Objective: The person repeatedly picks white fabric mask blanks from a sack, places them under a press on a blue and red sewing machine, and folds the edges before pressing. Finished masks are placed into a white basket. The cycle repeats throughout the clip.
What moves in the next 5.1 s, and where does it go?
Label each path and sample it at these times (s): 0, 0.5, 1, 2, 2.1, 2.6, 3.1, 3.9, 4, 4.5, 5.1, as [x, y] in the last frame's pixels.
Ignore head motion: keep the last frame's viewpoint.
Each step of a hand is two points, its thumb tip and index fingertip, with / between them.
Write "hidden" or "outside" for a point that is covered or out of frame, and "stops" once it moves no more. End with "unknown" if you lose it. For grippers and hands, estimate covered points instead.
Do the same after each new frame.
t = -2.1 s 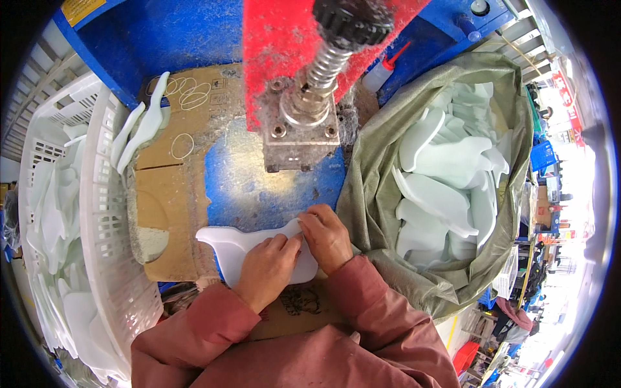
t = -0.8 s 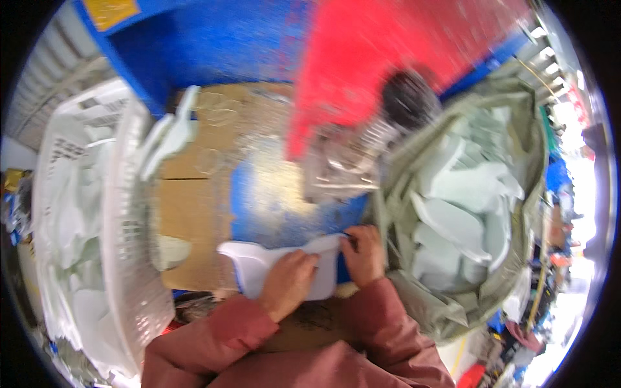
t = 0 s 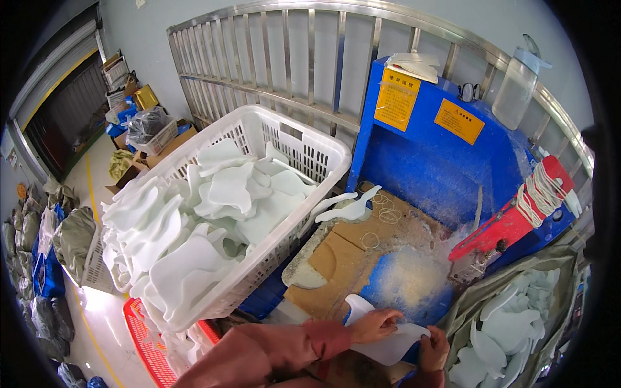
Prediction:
white foam panel with attached strip: [388, 336] [378, 289] hidden hidden hidden hidden hidden hidden hidden hidden hidden
wide white foam blank: [487, 349] [487, 349] [487, 349] [487, 349] [485, 348] [490, 346] [496, 346] [502, 337] [502, 343] [392, 357] [384, 308]
left hand: [394, 331]/[402, 318] [339, 289]/[348, 279] [241, 221]/[249, 193] [330, 328]/[347, 310] [335, 330]/[351, 313] [334, 335]/[350, 321] [336, 338]/[349, 323] [353, 346]/[366, 332] [362, 350]/[377, 332] [375, 366]/[394, 339] [349, 302]/[355, 289]
right hand: [423, 339]/[427, 331] [418, 344]/[426, 327] [467, 353]/[477, 342] [471, 365]/[483, 353] [471, 367]/[481, 357] [485, 369]/[488, 363] [499, 365]/[501, 360] [511, 365]/[513, 360] [521, 368]/[524, 363] [444, 365]/[437, 357] [413, 311]/[412, 318]

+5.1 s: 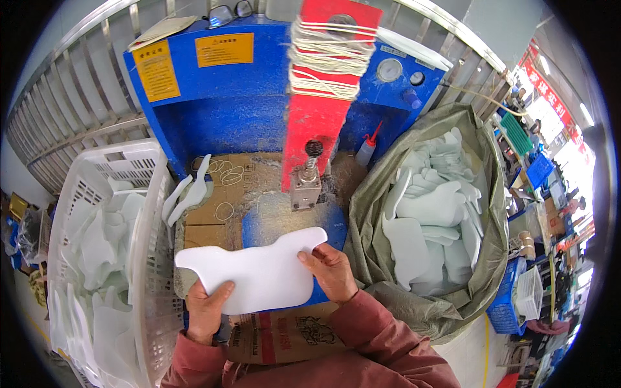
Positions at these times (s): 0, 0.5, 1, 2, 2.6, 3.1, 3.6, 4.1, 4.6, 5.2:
wide white foam blank: [257, 275] [237, 262] [240, 259] [259, 251] [279, 246] [296, 239] [288, 238] [308, 243] [325, 247] [340, 255]
left hand: [232, 285]/[230, 269] [204, 271]/[192, 245] [203, 265]/[195, 238] [224, 254]/[218, 229] [245, 250]/[239, 225] [263, 239]/[260, 218] [254, 239]/[249, 216] [275, 245]/[270, 221] [294, 246]/[289, 223] [312, 255]/[307, 230]
right hand: [300, 255]/[306, 262] [284, 241]/[277, 238] [288, 238]/[278, 230] [309, 233]/[300, 225] [327, 230]/[318, 223] [344, 222]/[336, 216] [336, 223]/[327, 217] [357, 231]/[349, 225] [371, 236]/[364, 229] [385, 249]/[379, 239]

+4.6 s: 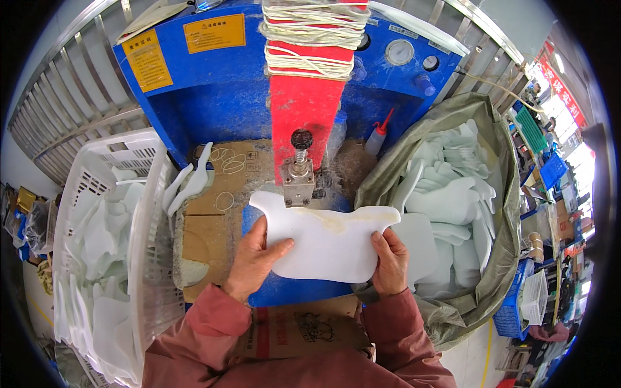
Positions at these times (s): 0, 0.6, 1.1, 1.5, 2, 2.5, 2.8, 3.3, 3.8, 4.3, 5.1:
wide white foam blank: [325, 244] [341, 253] [353, 258] [311, 277] [302, 288] [293, 294] [281, 287] [281, 287] [279, 284] [278, 283] [284, 284]
narrow curved white foam strip: [196, 180] [196, 180] [196, 180] [196, 180] [196, 180] [198, 184] [240, 257] [290, 306] [293, 285] stops
left hand: [292, 242]/[288, 216] [310, 252]/[307, 224] [327, 253]/[323, 227] [214, 252]/[217, 242] [177, 212]/[175, 199] [165, 213]/[163, 196] [175, 276]/[179, 259] [237, 306]/[241, 291] [239, 287]/[238, 276] [239, 283]/[238, 273] [241, 279]/[239, 276]
right hand: [376, 234]/[369, 225] [390, 247]/[385, 237] [402, 254]/[397, 243] [355, 267]/[349, 261] [348, 270]/[339, 266] [334, 284]/[346, 292] [301, 303]/[291, 285] [295, 328]/[282, 302] [292, 311]/[279, 286] [290, 305]/[278, 281] [287, 302]/[280, 281]

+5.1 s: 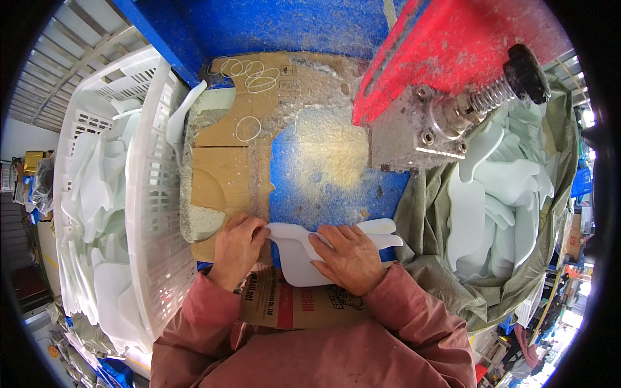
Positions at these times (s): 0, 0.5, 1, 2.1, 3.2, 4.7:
wide white foam blank: [325, 254] [322, 255] [326, 259] [335, 261] [334, 256] [342, 252]
narrow curved white foam strip: [330, 242] [330, 241] [327, 245] [329, 242] [323, 239] [339, 225]
left hand: [264, 231]/[262, 226] [262, 230]/[260, 224] [298, 233]/[297, 223] [295, 237]/[296, 231] [340, 252]/[344, 239] [346, 242]/[350, 224]
right hand: [319, 264]/[313, 239] [318, 256]/[313, 237] [332, 258]/[327, 237] [365, 229]/[363, 223] [384, 225]/[387, 223] [387, 227]/[387, 212]

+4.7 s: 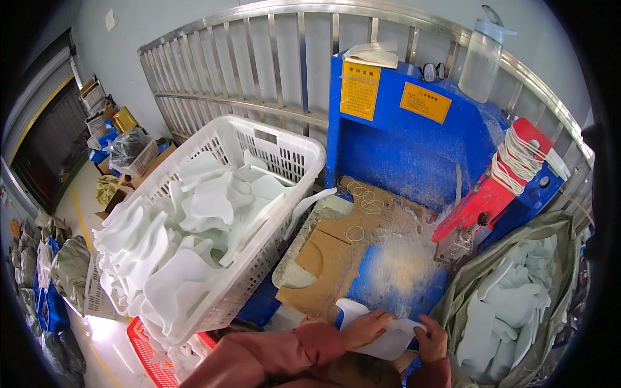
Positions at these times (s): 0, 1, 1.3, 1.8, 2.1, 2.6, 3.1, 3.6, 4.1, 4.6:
wide white foam blank: [477, 335] [477, 335] [475, 326] [494, 330] [400, 324] [373, 305] [367, 284] [373, 282] [388, 280] [406, 281]
right hand: [417, 329]/[420, 319] [471, 337]/[492, 327] [474, 334]/[490, 328] [481, 354]/[482, 347] [409, 343]/[407, 332] [415, 296]/[410, 288] [412, 278]/[403, 276] [416, 278]/[408, 271] [430, 277]/[423, 271] [443, 282]/[439, 276]

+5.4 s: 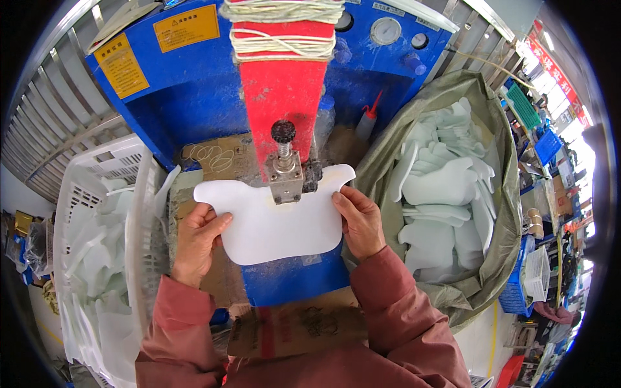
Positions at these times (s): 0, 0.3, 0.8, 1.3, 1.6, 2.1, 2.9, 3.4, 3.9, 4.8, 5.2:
wide white foam blank: [281, 223] [291, 233] [317, 240] [339, 248] [350, 249] [326, 269] [278, 281] [274, 284] [274, 284] [263, 280] [264, 275]
narrow curved white foam strip: [162, 195] [162, 195] [162, 195] [162, 195] [162, 195] [162, 195] [166, 192] [161, 196] [263, 283] [274, 271] [271, 269]
left hand: [228, 217]/[229, 202] [242, 226]/[243, 215] [269, 231]/[270, 216] [294, 236]/[294, 219] [305, 237]/[306, 219] [266, 256]/[271, 246] [161, 201]/[159, 192] [153, 211]/[149, 192] [256, 293]/[246, 267] [228, 277]/[225, 268] [227, 271]/[224, 265]
right hand: [336, 197]/[329, 193] [352, 208]/[343, 200] [379, 219]/[370, 211] [398, 230]/[390, 220] [407, 234]/[400, 224] [390, 248]/[382, 239] [323, 272]/[329, 269] [326, 281]/[329, 269] [275, 305]/[270, 272] [297, 297]/[278, 272] [291, 290]/[274, 266]

